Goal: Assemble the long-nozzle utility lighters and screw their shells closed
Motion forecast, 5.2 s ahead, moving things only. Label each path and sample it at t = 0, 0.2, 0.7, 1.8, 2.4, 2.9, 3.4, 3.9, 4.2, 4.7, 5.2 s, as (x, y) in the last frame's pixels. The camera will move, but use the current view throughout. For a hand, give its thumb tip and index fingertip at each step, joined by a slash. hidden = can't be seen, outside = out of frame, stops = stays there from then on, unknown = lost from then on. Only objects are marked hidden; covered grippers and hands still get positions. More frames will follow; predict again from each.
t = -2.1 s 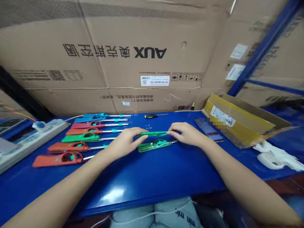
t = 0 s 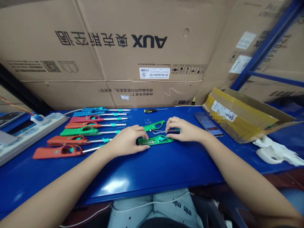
metal nozzle tube with wired igniter: (175, 132) (177, 131) (177, 131) (176, 128) (171, 133) (171, 130) (174, 131) (169, 130) (172, 130) (175, 131) (175, 139)
teal plastic trigger: (161, 138) (161, 138) (161, 138) (161, 138) (161, 138) (161, 138) (164, 131) (156, 132) (153, 140) (149, 142) (147, 137)
clear lighter fuel tank: (147, 142) (146, 141) (148, 141) (145, 129) (146, 132) (144, 132) (143, 132) (141, 131) stops
left hand: (148, 146)/(148, 141) (148, 144)/(148, 142) (152, 142)/(150, 143) (148, 143)/(151, 140) (150, 144)/(151, 140) (148, 140)/(150, 135) (151, 146)/(151, 139) (151, 133)/(152, 129) (152, 135)/(154, 134) (149, 138)/(151, 138) (148, 133)/(148, 131)
right hand: (167, 136)/(167, 135) (163, 139)/(164, 140) (165, 130)/(164, 131) (162, 133)/(161, 133) (164, 136)/(164, 136) (166, 132)/(166, 133) (165, 133)/(166, 131) (160, 134)/(162, 134) (158, 144)/(158, 136) (171, 134)/(172, 134) (171, 146)/(173, 144)

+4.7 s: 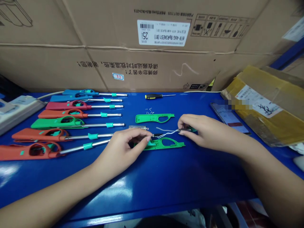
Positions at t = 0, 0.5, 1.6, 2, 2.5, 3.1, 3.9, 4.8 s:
green lighter shell base half: (160, 144) (156, 139) (150, 141) (152, 141) (154, 141) (156, 136) stops
metal nozzle tube with wired igniter: (189, 130) (189, 142) (197, 140) (199, 139) (199, 141) (199, 144) (188, 146) (188, 146)
teal plastic trigger: (151, 143) (148, 136) (151, 137) (150, 137) (154, 136) (165, 150) (168, 128) (175, 145)
left hand: (152, 138)/(154, 138) (149, 132)/(150, 127) (152, 131)/(151, 126) (152, 132)/(151, 128) (153, 137)/(153, 132) (160, 148)/(166, 143) (154, 139)/(155, 132) (150, 144)/(156, 138)
right hand: (182, 132)/(183, 133) (181, 150)/(184, 146) (161, 143)/(159, 145) (165, 137)/(163, 134) (165, 132)/(162, 133) (163, 142)/(163, 142) (168, 131)/(164, 124) (174, 147)/(171, 145)

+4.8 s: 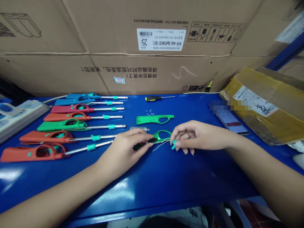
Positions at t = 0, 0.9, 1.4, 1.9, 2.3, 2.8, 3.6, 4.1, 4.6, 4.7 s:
metal nozzle tube with wired igniter: (183, 138) (191, 134) (190, 136) stops
teal plastic trigger: (174, 144) (188, 127) (193, 129) (188, 124) (164, 137) (162, 141) (163, 137) stops
left hand: (151, 143)/(156, 138) (150, 140)/(153, 140) (150, 140)/(152, 140) (152, 141)/(155, 140) (154, 141)/(157, 139) (156, 143)/(159, 141) (155, 142)/(160, 137) (156, 144)/(162, 140) (154, 138)/(161, 130) (154, 137)/(159, 132)
right hand: (174, 146)/(171, 144) (183, 137)/(184, 133) (189, 138)/(190, 138) (181, 129)/(176, 129) (165, 141)/(164, 137) (161, 145)/(161, 138) (162, 140)/(163, 137) (163, 140)/(162, 136) (164, 135)/(162, 131) (163, 137)/(161, 133)

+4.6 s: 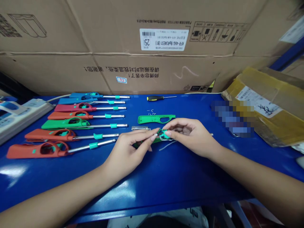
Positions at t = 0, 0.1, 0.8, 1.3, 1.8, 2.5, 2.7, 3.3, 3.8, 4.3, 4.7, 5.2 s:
metal nozzle tube with wired igniter: (196, 136) (196, 136) (196, 135) (196, 134) (196, 134) (189, 135) (194, 134) (193, 134) (195, 134) (197, 137) (197, 137) (189, 133)
teal plastic trigger: (165, 134) (164, 135) (162, 134) (161, 134) (161, 135) (162, 136) (163, 136) (163, 138) (163, 140) (164, 141) (163, 142) (163, 138)
left hand: (156, 137)/(162, 129) (156, 137)/(161, 132) (152, 137)/(156, 136) (154, 146)/(155, 136) (153, 146)/(155, 137) (153, 145)/(158, 136) (153, 146)/(158, 137) (154, 146)/(160, 138) (155, 147)/(160, 134) (158, 143)/(162, 141) (159, 144)/(163, 141) (157, 140)/(160, 138)
right hand: (165, 135)/(164, 131) (165, 136)/(163, 132) (163, 136)/(159, 132) (163, 136)/(158, 132) (163, 137)/(157, 133) (170, 135)/(167, 134) (168, 137)/(169, 141) (168, 139)/(170, 143) (167, 142)/(164, 133) (165, 144)/(163, 142) (163, 142)/(164, 142) (166, 132)/(165, 136)

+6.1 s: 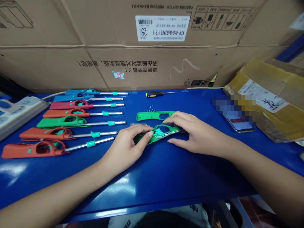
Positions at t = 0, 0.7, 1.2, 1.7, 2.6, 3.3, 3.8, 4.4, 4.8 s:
left hand: (154, 134)/(156, 132) (154, 136)/(157, 134) (156, 141)/(157, 128) (153, 139)/(157, 129) (150, 140)/(162, 131) stops
right hand: (170, 141)/(164, 126) (171, 136)/(173, 136) (178, 132)/(180, 132) (177, 132)/(178, 135) (176, 132)/(173, 135) (175, 133)/(172, 136) (176, 132)/(172, 135) (175, 132)/(173, 136) (176, 130)/(173, 134)

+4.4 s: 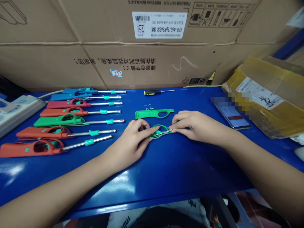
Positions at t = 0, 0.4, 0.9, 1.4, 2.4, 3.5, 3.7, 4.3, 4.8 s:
left hand: (149, 137)/(162, 129) (149, 137)/(161, 128) (148, 137)/(160, 128) (148, 135)/(159, 127) (147, 136)/(159, 127) (148, 136)/(160, 125) (151, 136)/(159, 125) (153, 140)/(157, 136) (155, 140)/(160, 137)
right hand: (173, 129)/(171, 133) (174, 127)/(172, 131) (176, 129)/(175, 128) (175, 127)/(176, 129) (177, 128)/(178, 130) (171, 134)/(173, 133) (169, 133)/(167, 125) (166, 134)/(169, 135) (166, 136)/(169, 135)

